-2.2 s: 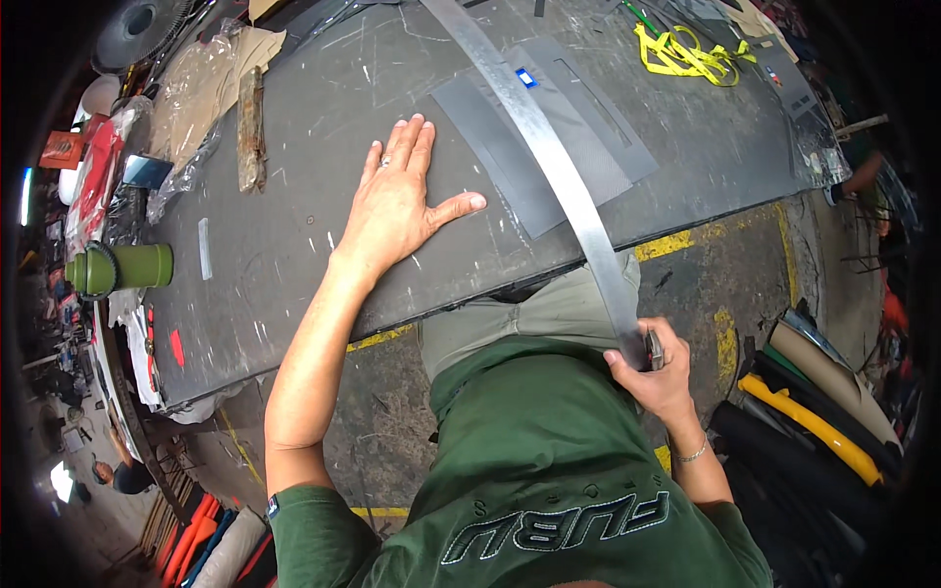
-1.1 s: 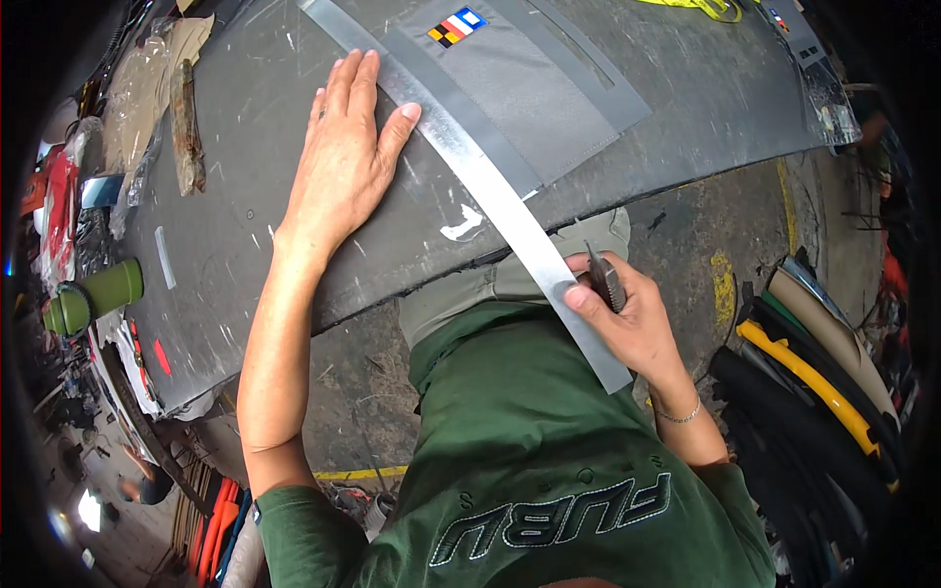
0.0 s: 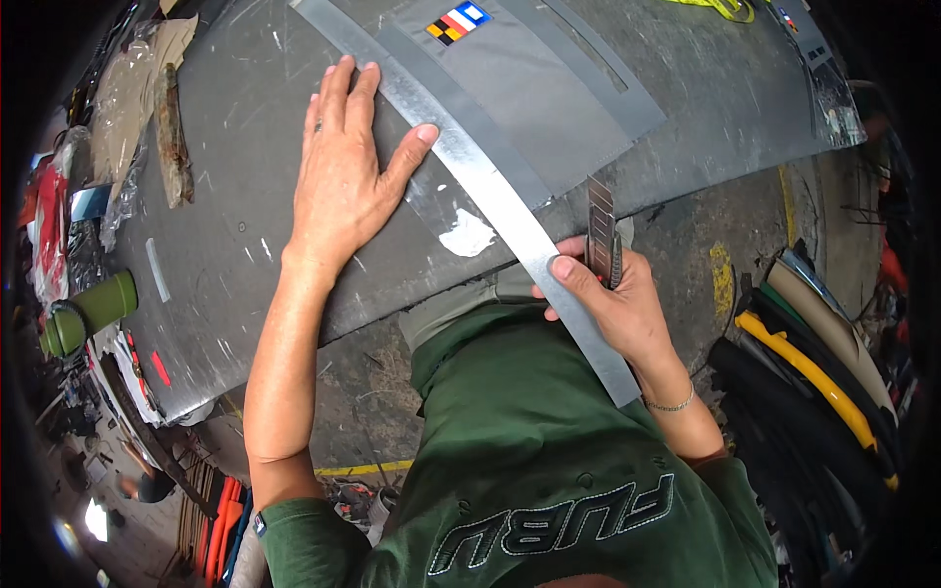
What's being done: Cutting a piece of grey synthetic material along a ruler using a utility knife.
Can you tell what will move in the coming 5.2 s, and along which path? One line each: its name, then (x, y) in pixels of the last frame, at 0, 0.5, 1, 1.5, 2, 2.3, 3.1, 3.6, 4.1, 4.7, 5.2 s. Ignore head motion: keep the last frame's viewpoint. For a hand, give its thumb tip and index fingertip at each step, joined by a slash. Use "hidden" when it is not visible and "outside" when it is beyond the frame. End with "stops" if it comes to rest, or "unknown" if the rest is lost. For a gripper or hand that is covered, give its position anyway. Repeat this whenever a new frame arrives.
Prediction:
long steel ruler: (478, 179) (481, 181) (475, 179) (463, 192) (447, 181) (470, 172) (480, 184) (482, 184) (483, 183) (474, 170) (472, 164)
utility knife: (603, 240) (608, 248) (607, 248) (577, 312) (544, 349) (604, 294) (605, 251) stops
left hand: (441, 134)/(372, 68) (448, 142)/(376, 70) (447, 144)/(377, 71) (405, 129)/(365, 80) (374, 131)/(359, 82) (423, 127)/(374, 74) (454, 152)/(373, 77) stops
right hand: (558, 261)/(548, 255) (560, 268)/(556, 262) (560, 263)/(554, 267) (538, 311)/(548, 284) (543, 321)/(550, 296) (563, 294)/(574, 271) (560, 263)/(553, 265) (561, 264)/(554, 266) (562, 262)/(555, 266) (564, 264)/(564, 267) (565, 261)/(563, 266)

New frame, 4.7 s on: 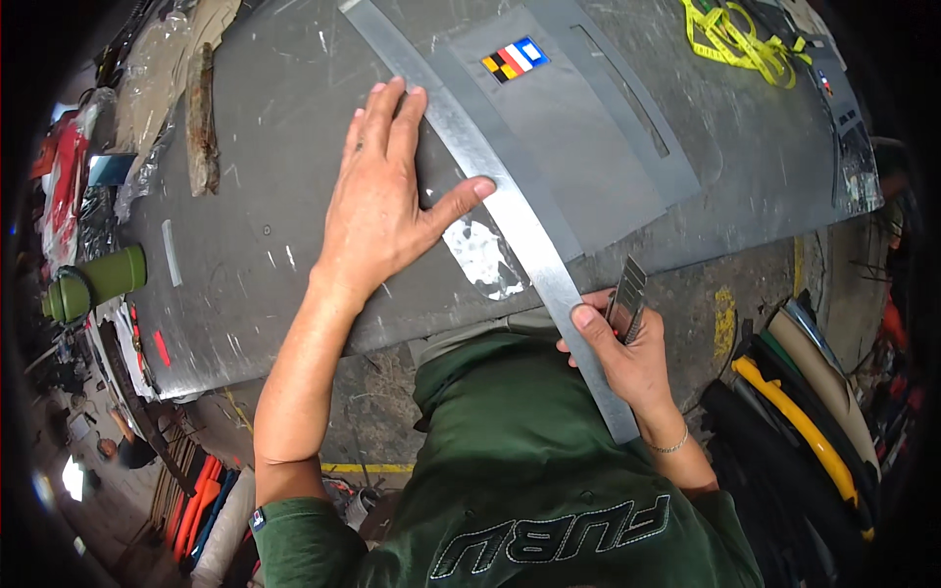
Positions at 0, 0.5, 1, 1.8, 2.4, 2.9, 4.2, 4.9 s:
long steel ruler: (507, 206) (505, 199) (502, 197) (509, 210) (509, 207) (510, 204) (522, 219) (525, 229)
utility knife: (628, 301) (626, 301) (624, 301) (627, 292) (627, 294) (627, 297) (616, 268) (618, 268)
right hand: (581, 308)/(579, 309) (582, 305)/(579, 307) (579, 307)/(575, 310) (577, 304)/(571, 307) (581, 305)/(573, 309) (580, 306)/(577, 306) (575, 289)/(563, 285) (576, 289)/(563, 285)

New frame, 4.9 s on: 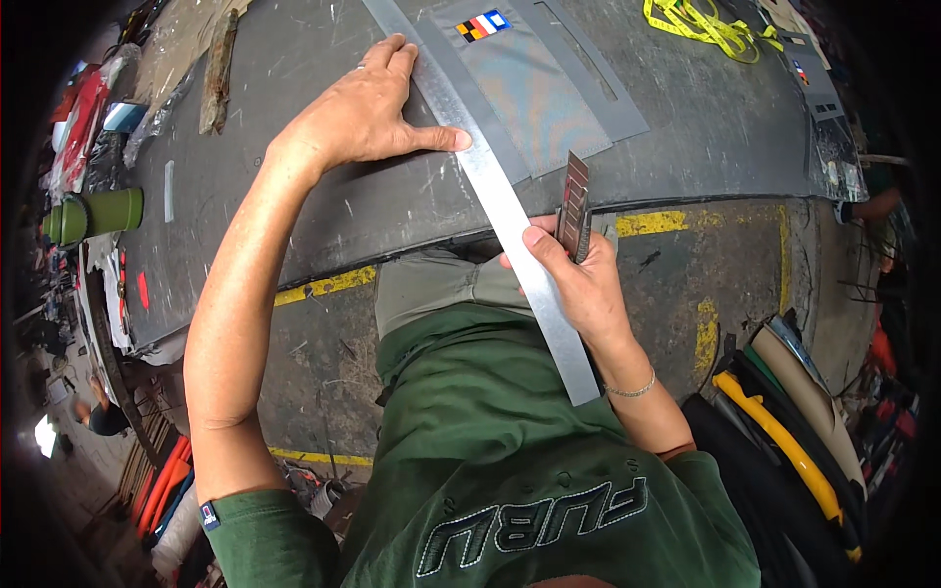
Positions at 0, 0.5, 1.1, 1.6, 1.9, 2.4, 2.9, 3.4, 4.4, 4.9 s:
utility knife: (573, 213) (578, 213) (577, 215) (576, 218) (641, 233) (462, 72) (459, 73) (457, 73) (522, 180) (607, 167)
left hand: (465, 157)/(403, 48) (467, 157)/(405, 52) (466, 161)/(402, 50) (468, 157)/(406, 50) (469, 153)/(407, 59) (480, 160)/(423, 52) (465, 152)/(421, 47) (480, 153)/(425, 58) (471, 152)/(405, 49) (464, 154)/(395, 49)
right hand: (530, 228)/(521, 231) (534, 230)/(524, 234) (528, 231)/(522, 236) (533, 236)/(528, 240) (618, 242)/(639, 205) (496, 109)/(480, 44) (493, 107)/(473, 53) (489, 105)/(469, 53) (568, 240)/(532, 154) (583, 242)/(583, 173)

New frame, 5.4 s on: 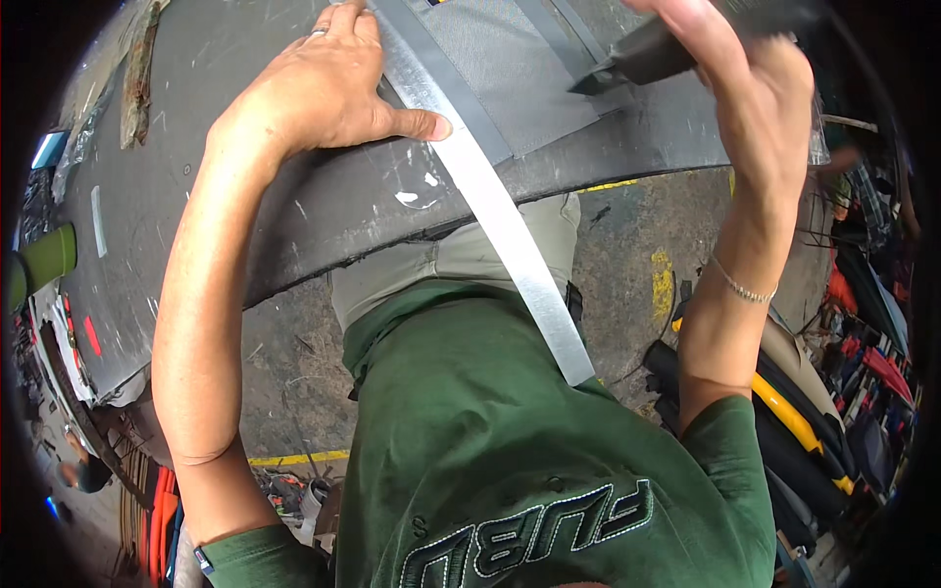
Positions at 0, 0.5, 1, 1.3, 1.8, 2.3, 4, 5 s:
long steel ruler: (468, 162) (463, 167) (464, 168) (464, 168) (465, 170) (467, 169) (463, 157) (440, 153)
utility knife: (654, 53) (448, 77) (449, 84) (451, 85) (455, 86) (457, 86) (513, 30) (600, 266)
left hand: (431, 131)/(348, 15) (432, 138)/(348, 23) (440, 138)/(354, 26) (443, 140)/(349, 25) (442, 139)/(347, 25) (434, 139)/(349, 27) (426, 142)/(367, 13) (412, 154)/(349, 58)
right hand: (689, 6)/outside outside/(386, 9) outside/(389, 13) outside/(385, 4) outside outside outside (605, 275)/(612, 254)

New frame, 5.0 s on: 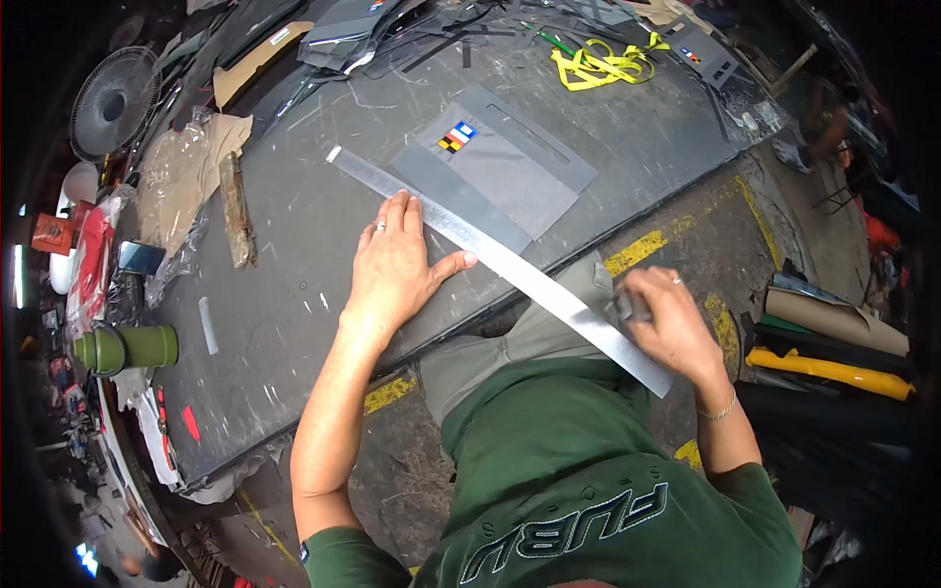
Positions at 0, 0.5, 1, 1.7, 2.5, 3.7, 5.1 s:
long steel ruler: (493, 256) (546, 181) (578, 193) (583, 196) (472, 251) (458, 247) (464, 254)
utility knife: (629, 306) (641, 322) (659, 247) (680, 317) (565, 341) (557, 302) (555, 302)
grey synthetic panel with flag patch: (497, 169) (497, 169) (466, 187) (467, 185) (496, 177) stops
left hand: (473, 259)/(413, 198) (414, 193)/(397, 151) (418, 234)/(410, 211) (431, 250)/(420, 207) (441, 230)/(405, 191) (448, 246)/(402, 184) (444, 252)/(405, 181)
right hand: (635, 311)/(635, 293) (625, 311)/(638, 320) (655, 263)/(667, 248) (651, 312)/(658, 320) (549, 344)/(555, 322) (528, 318)/(530, 317) (521, 320)/(524, 325)

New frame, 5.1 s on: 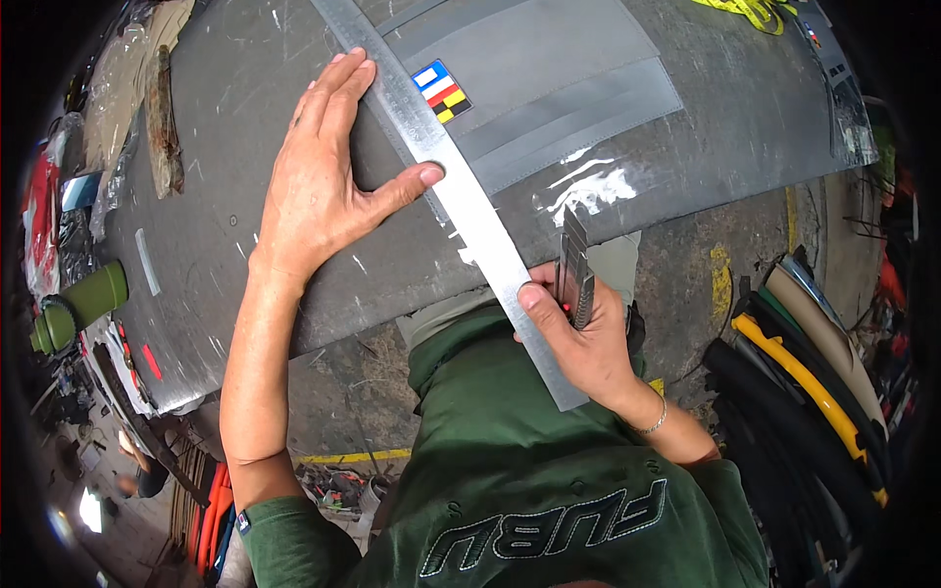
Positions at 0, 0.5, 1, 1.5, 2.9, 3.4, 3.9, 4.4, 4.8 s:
long steel ruler: (459, 184) (455, 187) (456, 176) (453, 172) (455, 186) (460, 183) (447, 164) (456, 177) (453, 181)
left hand: (430, 172)/(379, 65) (425, 170)/(384, 60) (365, 123)/(376, 64) (392, 129)/(378, 72) (361, 116)/(375, 69) (350, 113)/(377, 66) (364, 123)/(367, 66) (431, 167)/(390, 75) (435, 167)/(386, 78)

